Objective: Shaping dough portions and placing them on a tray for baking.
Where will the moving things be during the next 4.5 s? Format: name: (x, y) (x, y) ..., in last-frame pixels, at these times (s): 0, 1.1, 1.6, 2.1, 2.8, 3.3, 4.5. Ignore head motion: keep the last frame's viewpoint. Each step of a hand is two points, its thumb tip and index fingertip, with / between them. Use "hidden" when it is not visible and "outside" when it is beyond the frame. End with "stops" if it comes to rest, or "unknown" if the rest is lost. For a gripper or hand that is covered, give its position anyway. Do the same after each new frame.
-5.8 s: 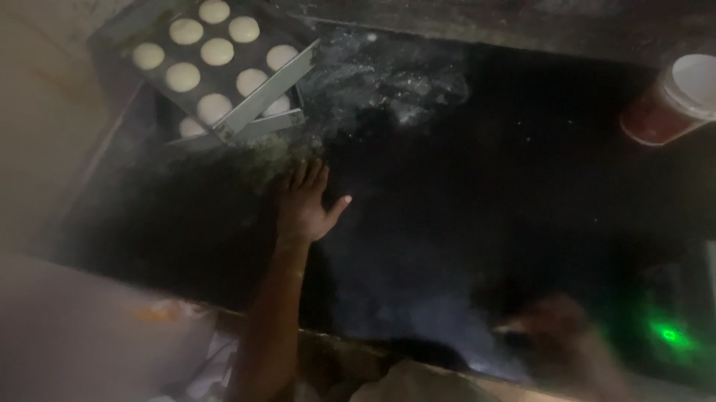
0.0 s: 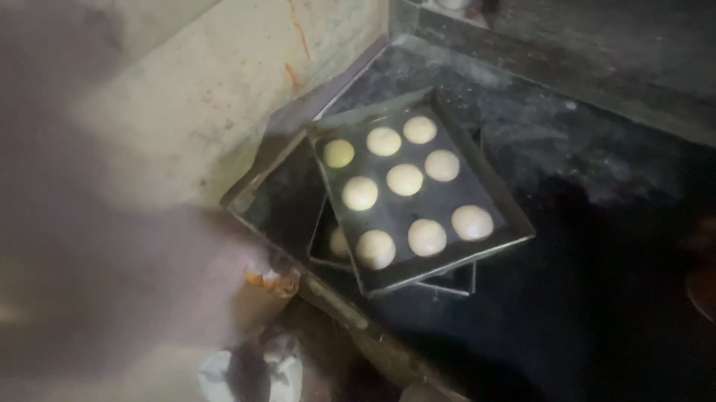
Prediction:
metal baking tray: (412, 190) (420, 192) (416, 190) (431, 197) (425, 194) (418, 193) (420, 199)
left hand: (249, 343)/(244, 329) (333, 160)/(325, 151) (331, 156)/(319, 151) (345, 177)/(330, 161) (331, 163)/(330, 157) (326, 164)/(329, 160) (333, 178)/(332, 183)

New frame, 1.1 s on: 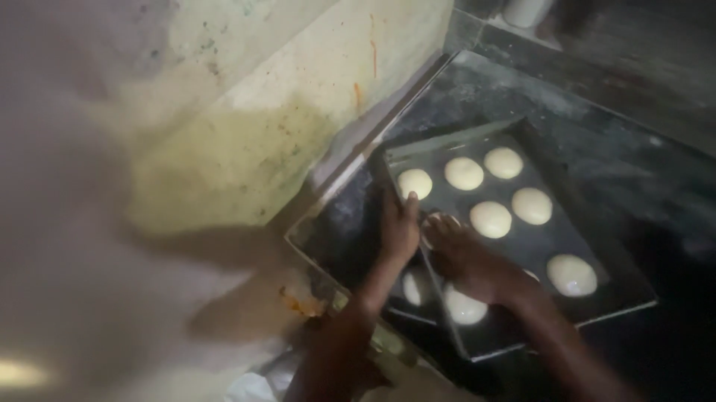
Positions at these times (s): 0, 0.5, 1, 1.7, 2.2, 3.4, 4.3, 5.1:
metal baking tray: (506, 234) (503, 233) (511, 238) (507, 236) (499, 234) (492, 235) (513, 245) (515, 247)
dough ball: (533, 205) (533, 205) (533, 205) (533, 205) (533, 205) (533, 205) (552, 240) (676, 276)
left hand: (414, 196)/(397, 182) (415, 192)/(392, 181) (416, 210)/(397, 190) (406, 197)/(399, 187) (400, 197)/(398, 190) (399, 208)/(393, 212) (428, 230)/(416, 223) (429, 231)/(418, 223)
right hand: (441, 255)/(431, 225) (499, 203)/(507, 178) (451, 198)/(454, 160) (481, 179)/(486, 159) (576, 256)/(575, 244) (571, 285)/(565, 260) (543, 259)/(541, 220) (546, 225)/(539, 202)

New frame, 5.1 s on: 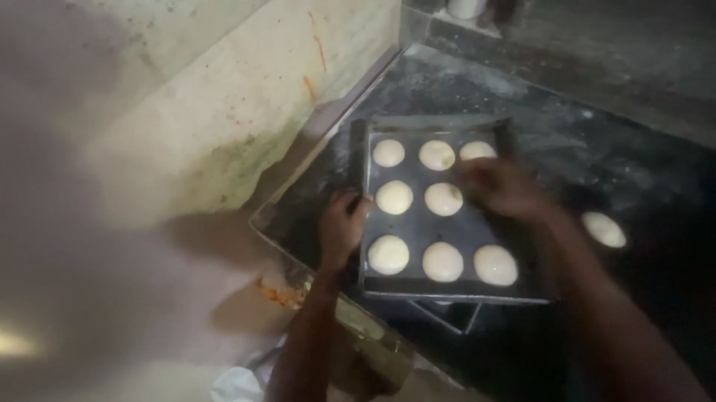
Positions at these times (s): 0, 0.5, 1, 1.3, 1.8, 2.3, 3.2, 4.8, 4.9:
dough ball: (443, 199) (439, 212) (569, 215) (653, 217) stops
dough ball: (477, 152) (477, 152) (477, 152) (473, 155) (469, 153) (614, 142) (595, 192) stops
dough ball: (436, 155) (436, 155) (436, 155) (436, 155) (436, 155) (436, 155) (449, 185) (583, 258) (583, 258)
dough ball: (394, 198) (394, 198) (394, 198) (394, 198) (394, 198) (394, 198) (394, 198) hidden (654, 284)
right hand: (476, 187)/(471, 168) (442, 226)/(432, 204) (632, 167)/(638, 169) (473, 150)/(467, 132) (458, 165)/(473, 135) (623, 164)/(630, 150) (453, 192)/(446, 166) unknown

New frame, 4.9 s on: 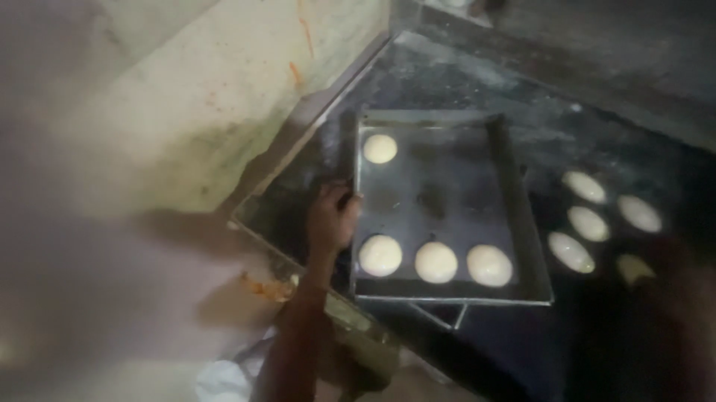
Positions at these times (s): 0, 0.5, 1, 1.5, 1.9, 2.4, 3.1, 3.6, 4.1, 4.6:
metal baking tray: (443, 207) (434, 208) (435, 204) (453, 209) (458, 213) (456, 213) (451, 211) (445, 213) (446, 218) (439, 216)
dough ball: (379, 148) (374, 149) (392, 170) (623, 156) (625, 146) stops
dough ball: (435, 262) (435, 262) (435, 262) (435, 262) (435, 263) (476, 248) (619, 315) (627, 317) stops
dough ball: (490, 266) (490, 266) (490, 266) (490, 266) (490, 266) (490, 266) (490, 266) (478, 260) (536, 258) (562, 303)
right hand: (678, 252)/(689, 233) (375, 159)/(369, 129) (392, 186)/(385, 165) (621, 153)/(638, 143) (444, 286)/(410, 246) (493, 267)/(470, 245) (617, 294)/(613, 260) (459, 276)/(478, 275) (520, 268)/(512, 240) (584, 242)/(579, 225)

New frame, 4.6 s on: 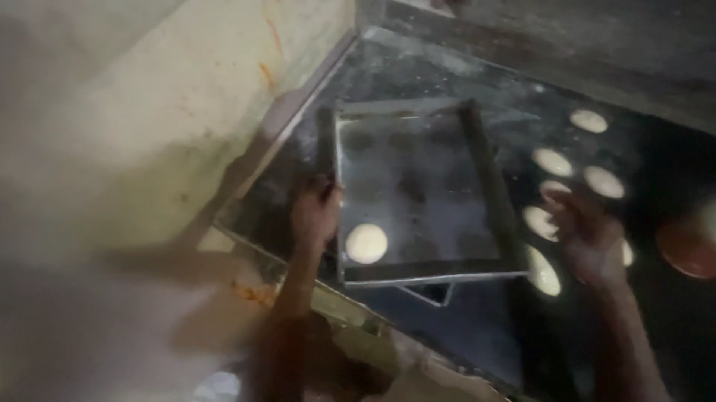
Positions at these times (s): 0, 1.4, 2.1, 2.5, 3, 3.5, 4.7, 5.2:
metal baking tray: (420, 192) (416, 198) (414, 191) (394, 183) stops
dough ball: (366, 243) (366, 243) (366, 243) (366, 243) (366, 243) outside (664, 401) outside
left hand: (339, 188)/(331, 186) (342, 191)/(328, 188) (344, 236)/(316, 219) (452, 307)/(392, 291) (377, 280)/(337, 278) (379, 267)/(331, 271) (390, 271)/(340, 267) (388, 267)/(333, 269)
right hand: (556, 208)/(552, 193) outside outside/(633, 380) outside/(618, 379) outside (700, 383)/(711, 370) outside outside

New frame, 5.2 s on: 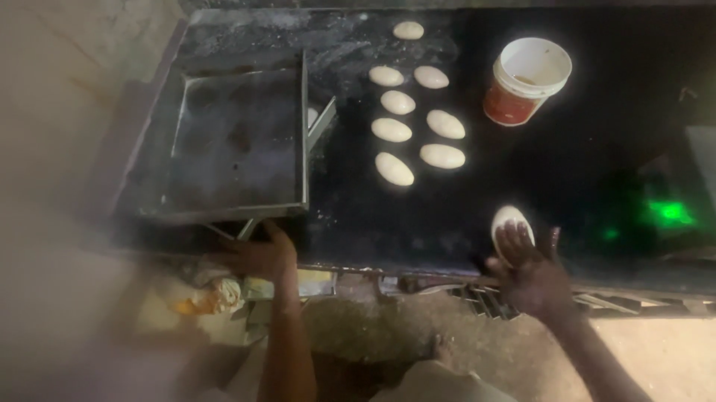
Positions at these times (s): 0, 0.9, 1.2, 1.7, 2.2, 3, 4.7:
dough ball: (511, 231) (506, 216) (511, 227) (507, 227) (506, 217) (506, 230) (511, 228)
left hand: (265, 219)/(213, 241) (263, 219)/(210, 235) (265, 218)/(212, 238) (265, 218)/(211, 237) (259, 223)/(217, 241) (232, 219)/(208, 223) unknown
right hand: (499, 256)/(502, 227) (489, 238)/(490, 214) (495, 272)/(498, 240) (479, 266)/(494, 226) (482, 234)/(497, 196) (482, 285)/(497, 242) (521, 250)/(506, 244)

